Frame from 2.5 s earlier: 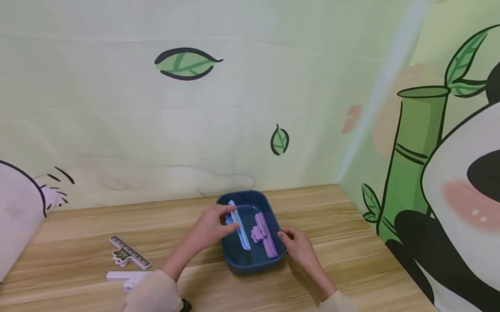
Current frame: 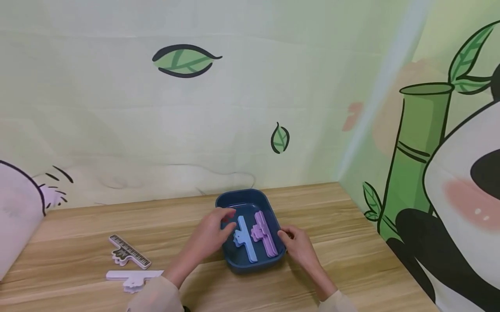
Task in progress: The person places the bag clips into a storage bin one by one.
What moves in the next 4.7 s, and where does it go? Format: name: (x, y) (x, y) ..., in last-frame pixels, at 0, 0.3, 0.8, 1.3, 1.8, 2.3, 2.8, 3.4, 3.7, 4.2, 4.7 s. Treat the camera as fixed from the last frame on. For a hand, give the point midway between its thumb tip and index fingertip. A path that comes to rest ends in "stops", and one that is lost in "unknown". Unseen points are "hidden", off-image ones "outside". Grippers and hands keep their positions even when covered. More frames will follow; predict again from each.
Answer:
left hand: (235, 213) (222, 214) (189, 218) (153, 227) (129, 233) (122, 238) (125, 239) (131, 243) (132, 247) (132, 247) (134, 243)

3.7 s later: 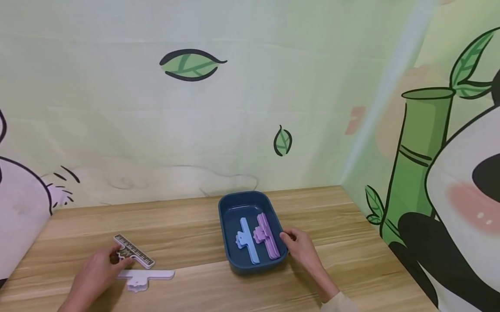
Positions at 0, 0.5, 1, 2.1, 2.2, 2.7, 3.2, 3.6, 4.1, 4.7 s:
black-and-white piano-pattern bag clip: (133, 251) (133, 251) (134, 252) (125, 218) (123, 213) (110, 199) (107, 200) (119, 200) (137, 198) (168, 199)
left hand: (136, 247) (135, 246) (138, 242) (129, 209) (126, 205) (115, 190) (114, 191) (123, 191) (140, 190) (169, 190)

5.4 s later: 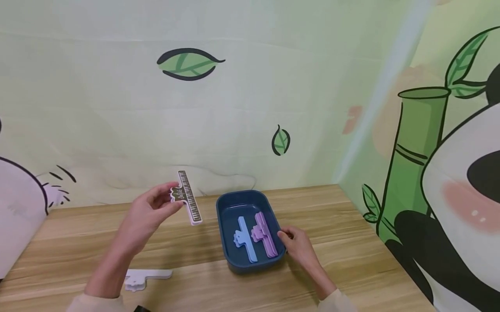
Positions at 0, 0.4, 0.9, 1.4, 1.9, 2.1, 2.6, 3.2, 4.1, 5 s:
black-and-white piano-pattern bag clip: (187, 197) (200, 198) (216, 199) (229, 201) (243, 201) (247, 202) (252, 200) (251, 209) (248, 225) (248, 232)
left hand: (184, 189) (196, 190) (210, 191) (224, 192) (237, 194) (241, 194) (246, 192) (246, 199) (246, 214) (249, 220)

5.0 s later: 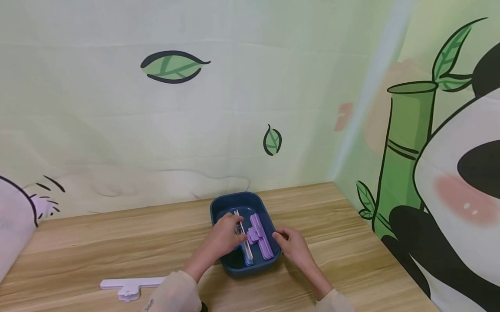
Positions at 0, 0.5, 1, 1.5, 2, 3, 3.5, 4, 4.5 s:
left hand: (243, 223) (240, 215) (238, 203) (239, 184) (234, 168) (209, 170) (182, 177) (151, 187) (126, 193)

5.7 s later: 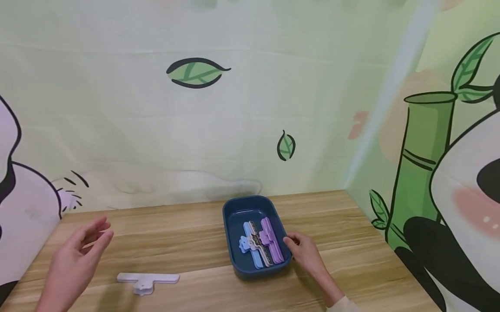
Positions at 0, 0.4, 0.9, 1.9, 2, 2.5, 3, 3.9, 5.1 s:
plain white bag clip: (147, 279) (147, 279) (147, 279) (149, 281) (149, 280) (150, 279) (149, 279) (145, 269) (127, 214)
left hand: (118, 219) (125, 232) (136, 253) (148, 281) (149, 279) (154, 277) (153, 277) (147, 260) (126, 213)

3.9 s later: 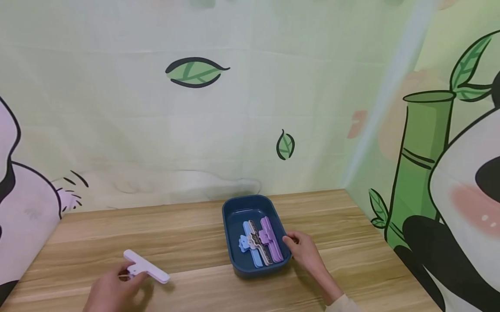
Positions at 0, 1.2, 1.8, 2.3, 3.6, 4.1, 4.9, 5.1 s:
plain white bag clip: (144, 267) (123, 216) (121, 214) (124, 214) (149, 217) (165, 216) (190, 215) (195, 213)
left hand: (147, 259) (125, 213) (122, 211) (124, 209) (150, 211) (164, 209) (189, 207) (194, 205)

